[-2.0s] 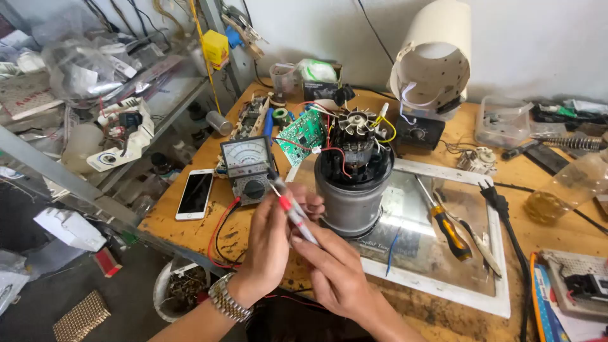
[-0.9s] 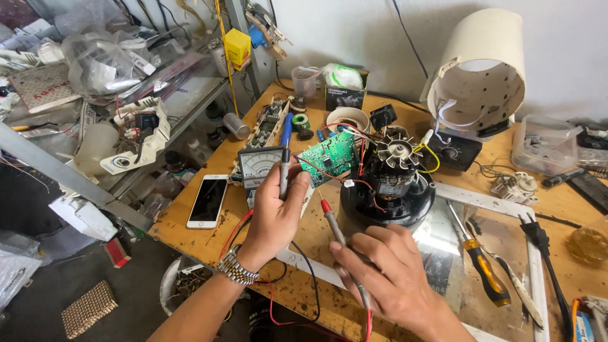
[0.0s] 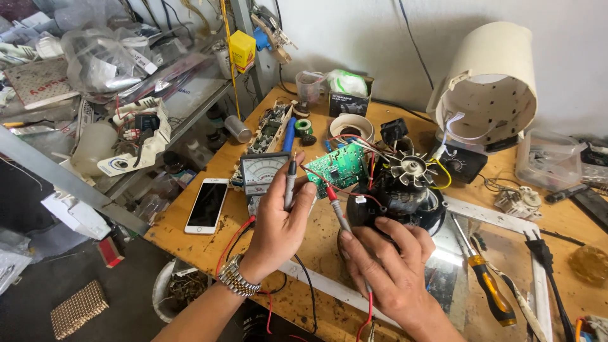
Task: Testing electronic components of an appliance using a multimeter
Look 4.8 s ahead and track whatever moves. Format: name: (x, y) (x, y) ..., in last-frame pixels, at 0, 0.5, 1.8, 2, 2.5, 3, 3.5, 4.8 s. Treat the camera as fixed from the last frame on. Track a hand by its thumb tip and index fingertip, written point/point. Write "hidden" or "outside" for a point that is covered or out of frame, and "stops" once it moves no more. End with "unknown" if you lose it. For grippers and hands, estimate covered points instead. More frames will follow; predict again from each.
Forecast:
red-tipped multimeter probe: (343, 219) (360, 233) (344, 242) (345, 240) (344, 241) (343, 239) (341, 239) (346, 242)
black-tipped multimeter probe: (290, 186) (312, 205) (297, 185) (297, 183) (296, 182) (294, 182) (294, 182) (295, 193)
left hand: (311, 188)/(308, 156) (318, 204)/(303, 176) (312, 187)/(313, 201) (312, 186)/(313, 200) (310, 185)/(312, 199) (309, 185)/(309, 202) (309, 185)/(312, 197) (312, 192)/(311, 206)
right hand: (348, 248)/(346, 235) (363, 265)/(366, 251) (351, 271)/(348, 257) (351, 271)/(350, 256) (352, 271)/(350, 257) (355, 273)/(350, 255) (354, 275)/(349, 258) (356, 280)/(353, 263)

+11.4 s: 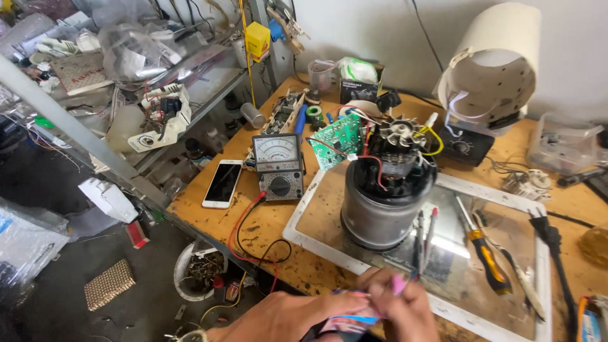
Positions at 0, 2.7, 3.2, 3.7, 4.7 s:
blue cigarette pack: (350, 325) (188, 191) (188, 191) (188, 191) (177, 185)
pink lighter: (398, 284) hidden hidden (275, 244) hidden
left hand: outside/(364, 303) (305, 224)/(336, 232) (305, 254)/(317, 240) (237, 250)/(255, 225) (187, 182)/(174, 176)

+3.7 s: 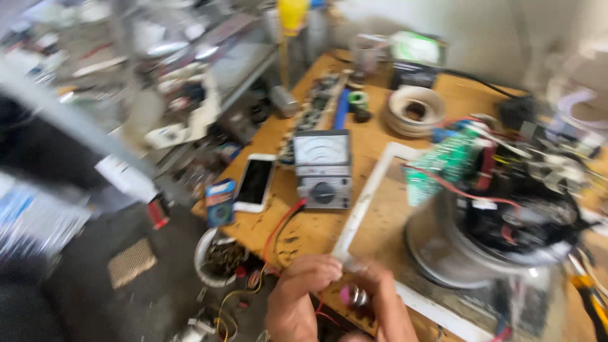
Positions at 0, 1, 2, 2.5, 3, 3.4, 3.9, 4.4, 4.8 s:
green circuit board: (439, 166) (439, 166) (439, 166) (439, 166) (439, 166) (439, 166) (450, 152) (459, 151) (462, 159)
blue cigarette pack: (220, 202) (210, 186) (227, 212) (227, 206) (227, 201) stops
left hand: (319, 323)/(331, 274) (222, 185)/(205, 176) (244, 216)/(212, 184) (239, 185)/(229, 167) (277, 171)/(267, 155) (443, 218)/(445, 150) (445, 192)/(437, 137) (465, 189)/(446, 135) (465, 215)/(456, 135)
right hand: (363, 309)/(363, 253) (277, 282)/(267, 258) (296, 278)/(307, 234) unknown

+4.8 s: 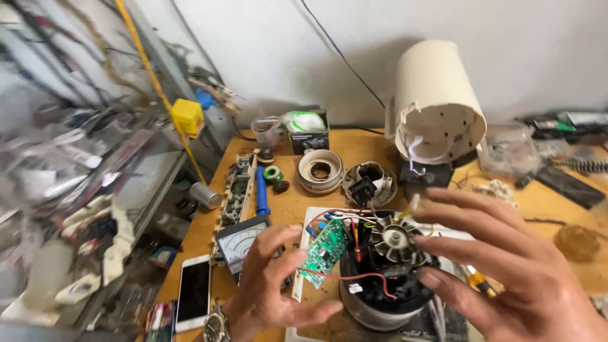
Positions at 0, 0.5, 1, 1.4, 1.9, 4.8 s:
left hand: (338, 303)/(300, 253) (275, 268)/(277, 229) (260, 283)/(262, 243) (308, 283)/(284, 242) (318, 290)/(285, 255) (336, 289)/(293, 264)
right hand: (423, 281)/(416, 244) (542, 316)/(525, 278) outside outside/(509, 319) (355, 287)/(362, 267) outside/(511, 302)

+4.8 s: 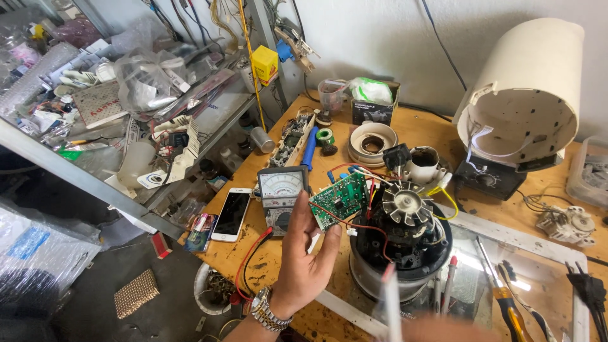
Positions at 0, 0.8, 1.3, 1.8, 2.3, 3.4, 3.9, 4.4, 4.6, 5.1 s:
white cigarette with blue filter: (392, 304) (442, 169) (462, 163) (467, 158) (461, 164) (457, 168) (460, 169) (461, 170) (459, 171) (465, 170)
right hand: outside/(491, 282) (407, 206)/(418, 163) (404, 223)/(441, 158) (425, 213)/(451, 154) (422, 221)/(446, 159) (430, 213)/(442, 166) (419, 226)/(444, 170) (438, 195)/(443, 174) (416, 228)/(442, 170) (434, 203)/(448, 174)

